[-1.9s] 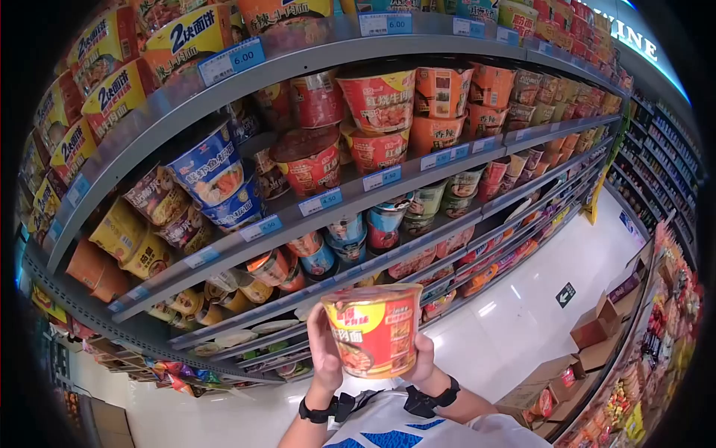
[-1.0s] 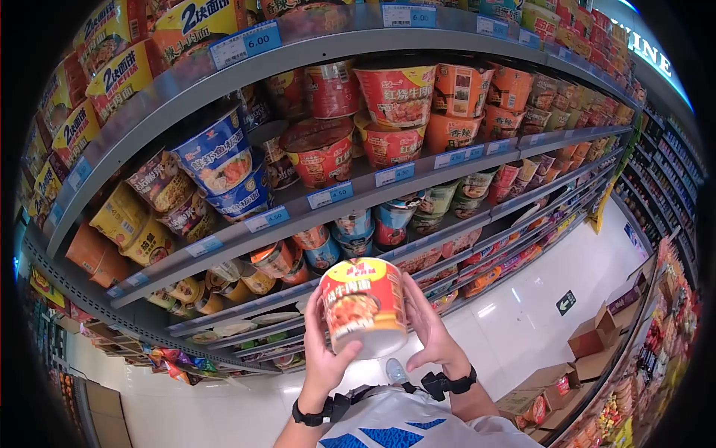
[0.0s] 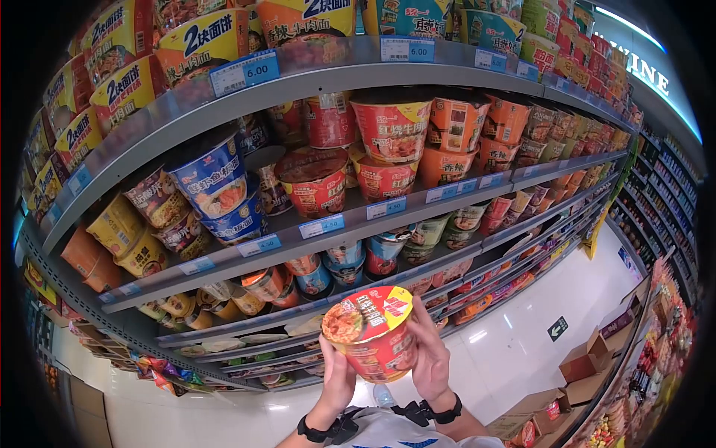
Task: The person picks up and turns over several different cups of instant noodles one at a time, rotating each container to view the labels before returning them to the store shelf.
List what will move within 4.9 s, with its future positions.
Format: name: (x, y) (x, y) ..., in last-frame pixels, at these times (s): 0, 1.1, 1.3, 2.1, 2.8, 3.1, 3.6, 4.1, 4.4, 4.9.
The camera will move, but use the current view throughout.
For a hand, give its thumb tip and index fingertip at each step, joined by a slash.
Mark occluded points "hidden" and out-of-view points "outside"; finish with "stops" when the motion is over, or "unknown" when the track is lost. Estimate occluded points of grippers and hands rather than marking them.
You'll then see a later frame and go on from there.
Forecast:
red instant noodle cup: (373, 333) (340, 309) (329, 269) (307, 169) (304, 139) stops
red instant noodle cup: (393, 129) (393, 129) (393, 129) (393, 129) (393, 129) (393, 129) (394, 130) (410, 155) (414, 225) (463, 294)
left hand: (342, 356)/(339, 324) (307, 386)/(300, 323) (321, 313)/(273, 278) (347, 202)/(267, 170) (305, 154)/(274, 129) (343, 180)/(329, 154) (415, 168)/(360, 127) (416, 206)/(359, 166) (418, 286)/(395, 245) (461, 337)/(428, 266)
right hand: (451, 362)/(403, 319) (369, 400)/(397, 323) (365, 384)/(390, 332) (374, 369)/(375, 344) (382, 341)/(383, 315) (404, 281)/(411, 253) (403, 165)/(429, 132) (390, 204)/(415, 166) (410, 248)/(437, 207) (471, 325)/(456, 281)

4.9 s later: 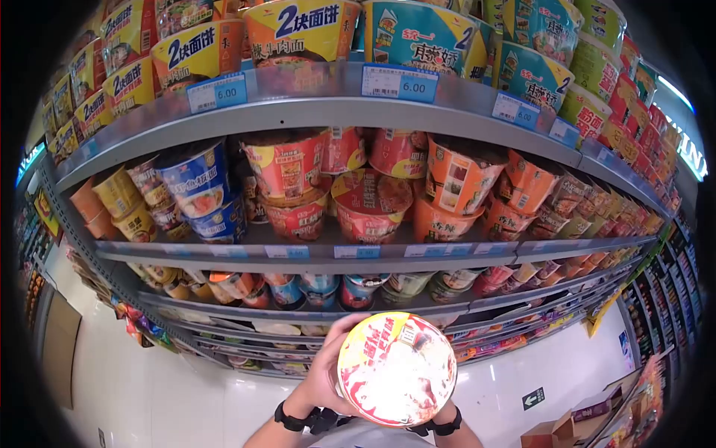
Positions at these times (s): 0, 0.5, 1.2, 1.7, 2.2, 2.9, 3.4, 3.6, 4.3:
red instant noodle cup: (396, 368) (420, 403) (423, 436) (475, 433) outside (443, 416) (369, 371) (367, 323) (367, 187)
left hand: (370, 411)/(365, 331) (402, 434)/(381, 387) (386, 443)/(374, 414) outside/(440, 428) outside/(398, 412) (412, 443)/(389, 392) (329, 370)/(365, 349) (348, 360)/(333, 309) (351, 247)/(315, 201)
right hand: (399, 398)/(409, 346) (396, 428)/(423, 380) (449, 440)/(449, 412) (494, 426)/(476, 406) outside/(484, 415) (426, 444)/(463, 401) (382, 430)/(395, 398) (358, 380)/(409, 334) (353, 249)/(404, 208)

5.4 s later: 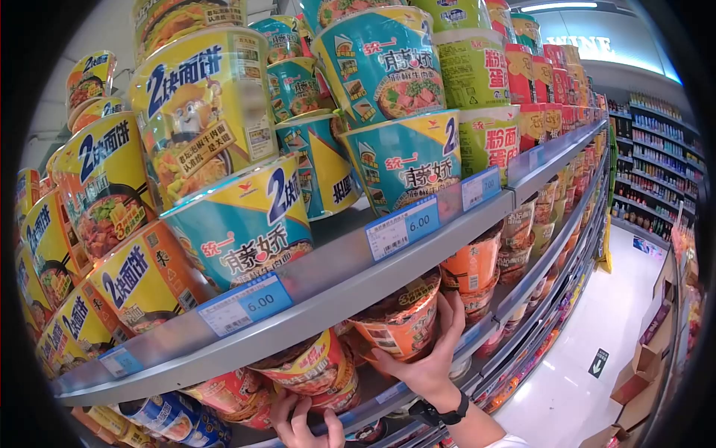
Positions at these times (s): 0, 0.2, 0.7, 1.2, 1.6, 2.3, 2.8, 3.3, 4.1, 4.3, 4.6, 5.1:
orange instant noodle cup: (401, 320) (413, 319) (469, 381) outside outside outside outside outside (542, 437) (548, 447) outside outside
left hand: (325, 409)/(306, 399) (325, 411)/(303, 399) (329, 429)/(305, 414) outside outside outside outside outside outside outside outside outside
right hand: (376, 354)/(450, 292) (392, 356)/(468, 298) (449, 419)/(441, 385) outside/(474, 447) outside/(546, 424) outside/(577, 434) outside/(589, 428) (574, 443)/(543, 440) (576, 423)/(544, 402) (583, 437)/(565, 411) outside/(574, 421) (583, 433)/(557, 420)

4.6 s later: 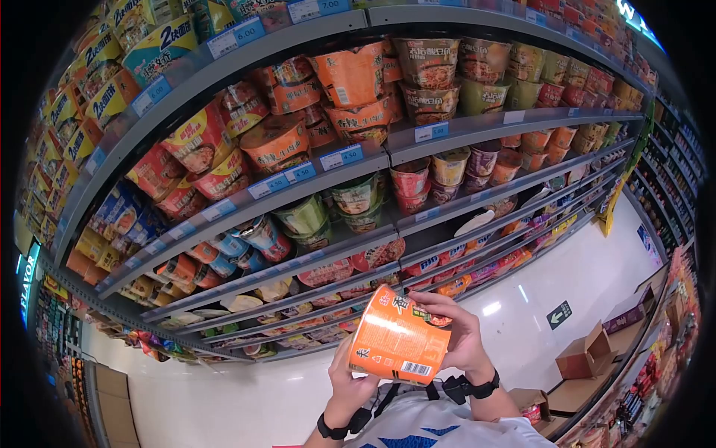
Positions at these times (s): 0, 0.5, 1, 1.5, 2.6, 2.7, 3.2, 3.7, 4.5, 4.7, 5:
orange instant noodle cup: (401, 336) (402, 350) (409, 339) (379, 285) (256, 127) (256, 120) (259, 117) (259, 116) (258, 107) stops
orange instant noodle cup: (350, 74) (350, 74) (350, 74) (350, 74) (350, 74) (350, 74) (350, 74) (350, 74) (354, 73) (368, 100) (401, 203)
left hand: (388, 367)/(370, 341) (393, 396)/(354, 358) (365, 366)/(371, 334) (399, 342)/(345, 283) (289, 140)/(217, 160) (279, 129)/(215, 145) (277, 133)/(241, 137) (264, 142)/(249, 145) (361, 102)/(318, 83) (385, 157)/(320, 120) (408, 253)/(337, 206)
right hand: (429, 375)/(424, 308) (437, 340)/(424, 304) (462, 345)/(411, 342) (421, 328)/(404, 256) (354, 135)/(364, 101) (354, 137)/(364, 104) (351, 129)/(360, 95) (353, 135)/(359, 102) (340, 97)/(383, 54) (356, 147)/(387, 98) (391, 240)/(407, 188)

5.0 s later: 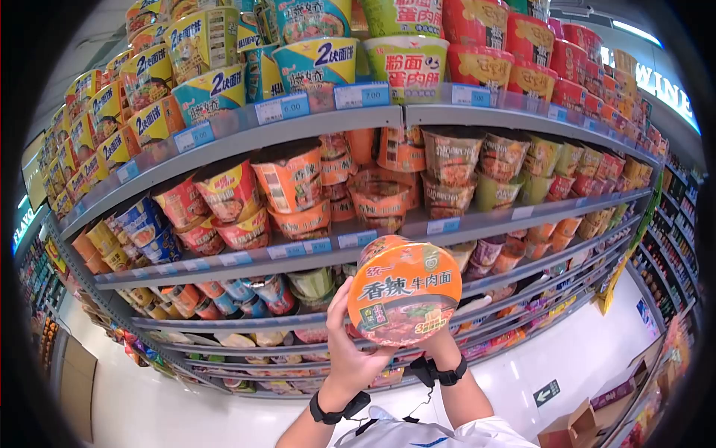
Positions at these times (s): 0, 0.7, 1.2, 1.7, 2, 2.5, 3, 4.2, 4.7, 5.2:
orange instant noodle cup: (404, 293) (399, 412) (403, 420) (417, 424) (410, 432) (396, 402) (435, 344) (456, 366) (460, 394) (438, 363)
left hand: (402, 339)/(348, 293) (350, 406)/(361, 389) (381, 435)/(375, 416) outside/(361, 408) outside/(370, 409) (394, 395)/(433, 388) (446, 370)/(391, 326) (452, 418)/(416, 358) (431, 428)/(406, 381) (453, 405)/(403, 352)
right hand: (389, 323)/(411, 279) outside/(434, 383) (440, 426)/(422, 400) outside/(461, 403) outside/(443, 436) (479, 437)/(466, 420) (448, 386)/(465, 340) (441, 402)/(485, 352) (479, 387)/(467, 370) (461, 376)/(465, 359)

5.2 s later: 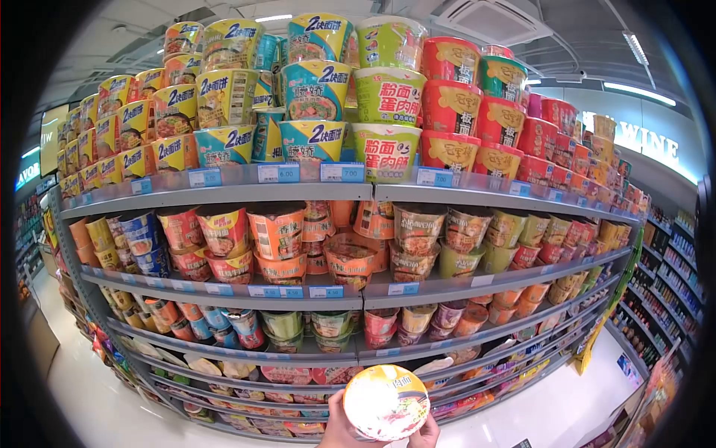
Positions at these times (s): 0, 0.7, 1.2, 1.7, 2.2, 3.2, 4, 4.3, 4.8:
orange instant noodle cup: (386, 404) (348, 247) (350, 231) (352, 231) stops
brown instant noodle cup: (417, 228) (417, 228) (417, 228) (419, 230) (420, 232) (422, 237) (391, 400) (391, 429) outside
left hand: (395, 440)/(353, 389) (371, 278)/(325, 247) (361, 248)/(322, 226) (360, 248)/(328, 226) (360, 248)/(330, 227) (359, 246)/(329, 227) outside/(380, 412) outside/(369, 426) outside
right hand: (408, 420)/(414, 406) (387, 401)/(388, 380) (390, 356)/(392, 341) (406, 237)/(440, 216) (402, 241)/(443, 219) (405, 250)/(452, 232) (411, 433)/(440, 395) outside/(432, 431) outside

